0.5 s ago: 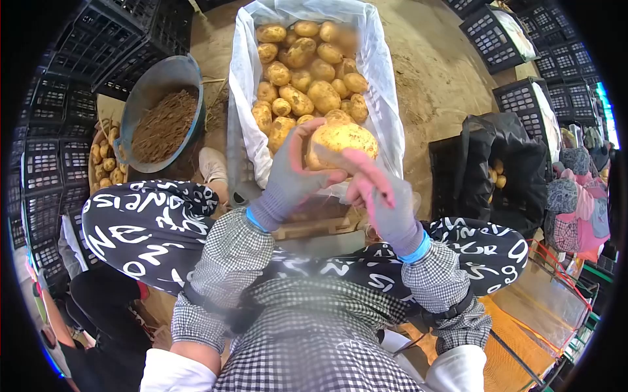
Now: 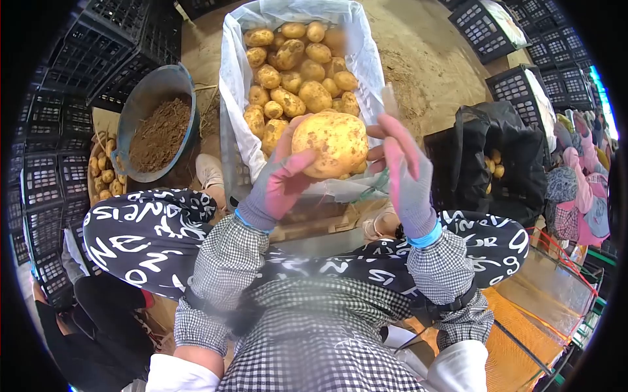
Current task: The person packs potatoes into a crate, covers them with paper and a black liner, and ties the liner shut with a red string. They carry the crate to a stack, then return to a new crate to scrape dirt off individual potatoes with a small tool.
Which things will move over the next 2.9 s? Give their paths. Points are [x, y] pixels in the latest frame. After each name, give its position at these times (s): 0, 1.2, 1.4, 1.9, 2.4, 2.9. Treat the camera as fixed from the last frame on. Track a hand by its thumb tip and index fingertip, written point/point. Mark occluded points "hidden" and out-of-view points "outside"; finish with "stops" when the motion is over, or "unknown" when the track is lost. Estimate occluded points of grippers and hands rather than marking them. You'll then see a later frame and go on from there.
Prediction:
large yellow potato: [330, 145] [335, 152] [344, 152] [344, 152] [489, 147] [494, 182]
small scraper with green strap: [391, 106] hidden hidden [387, 106] [464, 179] [476, 191]
medium yellow potato: [349, 104] [349, 104] [349, 104] [349, 104] [354, 95] [349, 82]
left hand: [310, 148]/[313, 116] [303, 139]/[344, 139] [347, 187]/[319, 117] [348, 193]/[328, 120] [370, 102]/[353, 78] [349, 71]/[351, 74]
right hand: [389, 144]/[387, 115] [357, 162]/[366, 122] [354, 177]/[359, 130] [359, 180]/[372, 121] [512, 152]/[490, 136] [491, 185]/[502, 185]

